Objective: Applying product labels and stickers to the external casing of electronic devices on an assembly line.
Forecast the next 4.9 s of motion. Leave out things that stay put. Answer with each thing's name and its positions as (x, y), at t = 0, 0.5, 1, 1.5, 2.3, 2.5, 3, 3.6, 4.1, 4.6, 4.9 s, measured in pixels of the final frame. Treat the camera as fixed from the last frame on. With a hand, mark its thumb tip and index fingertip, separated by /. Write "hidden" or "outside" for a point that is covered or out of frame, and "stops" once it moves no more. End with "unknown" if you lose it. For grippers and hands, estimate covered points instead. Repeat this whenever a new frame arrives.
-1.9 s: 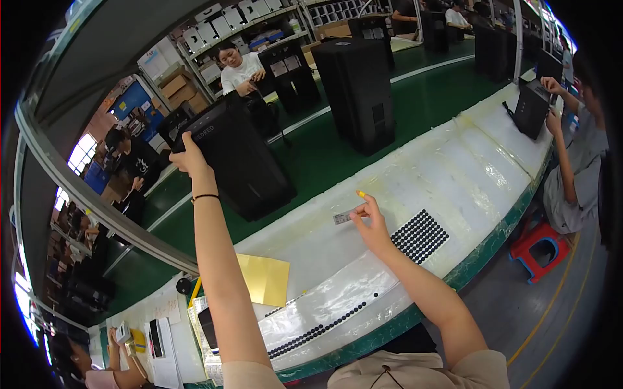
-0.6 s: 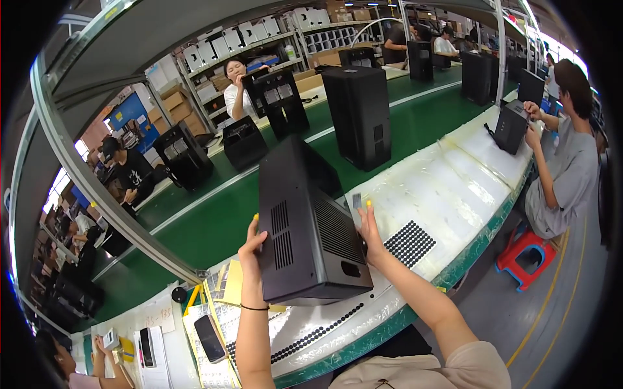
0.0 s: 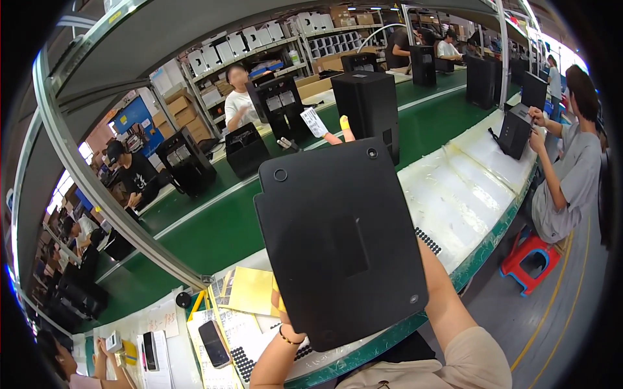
black dehumidifier unit: (339, 238) (315, 254) (306, 263) (304, 262) (304, 264) (307, 262) (306, 269) (281, 207) (284, 210) stops
silver product label: (313, 123) (355, 115) (324, 270) (322, 275) (323, 279) (325, 278) (311, 278) (246, 156) (253, 154) stops
left hand: (299, 284)/(282, 276) (346, 349)/(313, 337) (332, 358)/(262, 339) (335, 356)/(287, 357) (337, 358)/(298, 363) (339, 354)/(298, 358) (320, 361)/(229, 351) (224, 192)/(207, 176) (235, 196)/(211, 182) (339, 308)/(342, 291) (356, 324)/(362, 302)
right hand: (332, 155)/(335, 127) (373, 106)/(361, 75) (294, 272)/(270, 252) (288, 279)/(270, 260) (290, 281)/(269, 266) (295, 279)/(274, 267) (295, 176)/(272, 118) (379, 306)/(377, 303) (377, 311)/(377, 307) (371, 318)/(366, 313) (371, 315)/(370, 311)

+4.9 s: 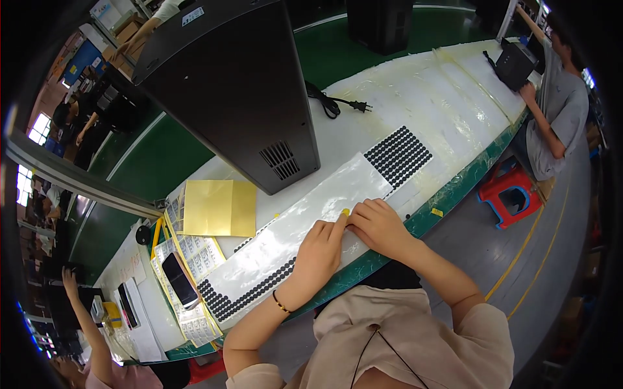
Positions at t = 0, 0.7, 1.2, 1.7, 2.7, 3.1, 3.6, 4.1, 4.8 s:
black dehumidifier unit: (243, 92) (243, 92) (243, 92) (243, 92) (240, 85) (241, 85) (246, 74) (243, 96) (241, 105)
silver product label: (193, 17) (193, 17) (193, 17) (193, 17) (196, 16) (194, 19) (207, 30) (209, 72) (209, 72)
round black rubber foot pad: (349, 222) (362, 103) outside (246, 3) hidden hidden hidden hidden hidden
round black rubber foot pad: hidden hidden hidden hidden hidden hidden hidden (199, 224) (209, 238)
round black rubber foot pad: hidden hidden hidden hidden hidden hidden outside (364, 38) (376, 39)
left hand: (336, 240)/(343, 213) (342, 244)/(356, 222) (346, 236)/(353, 224) (346, 235)/(351, 224) unknown
right hand: (353, 229)/(352, 224) (364, 110)/(373, 103) outside outside outside outside (340, 53)/outside (364, 133)/(382, 30) (371, 140)/(389, 37)

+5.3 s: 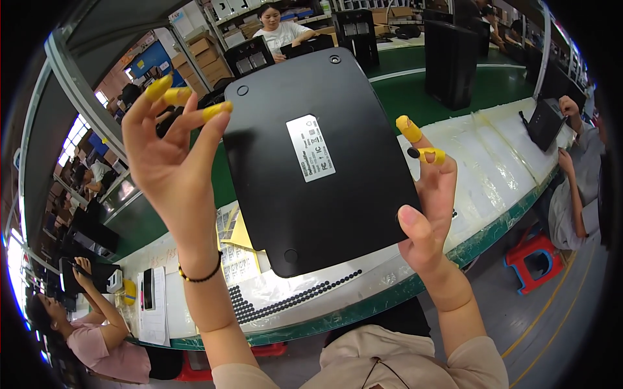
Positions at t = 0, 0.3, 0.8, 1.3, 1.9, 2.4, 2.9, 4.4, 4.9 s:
black dehumidifier unit: (319, 163) (319, 166) (322, 171) (330, 185) (332, 205) (330, 198) (335, 199) (307, 156) (269, 135)
silver product label: (311, 148) (311, 156) (311, 161) (324, 187) (340, 220) (334, 209) (334, 211) (288, 138) (249, 130)
round black rubber foot pad: hidden hidden hidden (407, 255) (412, 285) (412, 273) (414, 277) (373, 200) (305, 206)
round black rubber foot pad: (290, 256) (292, 264) (293, 270) (301, 290) (312, 318) (308, 309) (310, 313) (268, 238) (221, 211)
round black rubber foot pad: (218, 128) (240, 86) (248, 88) hidden hidden hidden hidden (240, 91) (222, 74)
round black rubber foot pad: (413, 153) (413, 164) (415, 169) (439, 145) (372, 92) (362, 87) hidden (322, 59) (296, 51)
left hand: (222, 117)/(168, 83) (233, 86)/(188, 56) (229, 114)/(180, 54) (244, 101)/(240, 68) (247, 124)/(247, 86) (241, 112)/(239, 78) (237, 115)/(239, 85) (371, 248)/(378, 240) (330, 216)/(325, 184)
right hand: (399, 214)/(424, 150) (400, 223)/(424, 160) (398, 229)/(426, 171) (434, 161)/(452, 128) (382, 94)/(392, 88) (387, 97)/(380, 85) (367, 98)/(357, 48) (356, 144)/(357, 92) (311, 161)/(303, 106)

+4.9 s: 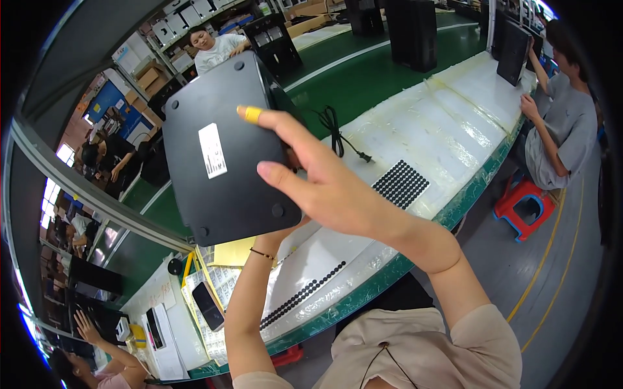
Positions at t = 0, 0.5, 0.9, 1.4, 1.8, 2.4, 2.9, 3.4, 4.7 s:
black dehumidifier unit: (232, 151) (268, 140) (263, 94) (268, 92) (270, 96) stops
silver product label: (212, 151) (267, 145) (247, 80) (249, 60) (248, 51) (247, 50) hidden hidden hidden
round black rubber foot pad: (202, 232) (224, 168) (242, 127) (240, 91) hidden hidden hidden hidden hidden
round black rubber foot pad: (238, 65) (272, 78) hidden hidden hidden hidden hidden hidden hidden
left hand: (309, 214)/(298, 184) (321, 171)/(319, 147) (387, 190)/(385, 175) (422, 212)/(424, 190) (420, 204)/(428, 189) (426, 201)/(422, 185) (431, 207)/(428, 191) (429, 205)/(426, 188) unknown
right hand: (265, 169)/(248, 120) (304, 148)/(293, 121) (272, 77)/(275, 56) (284, 59)/(282, 43) (279, 39)/(278, 34) (306, 73)/(320, 64) (263, 164)/(261, 159) (262, 180)/(261, 178) (262, 184)/(260, 183)

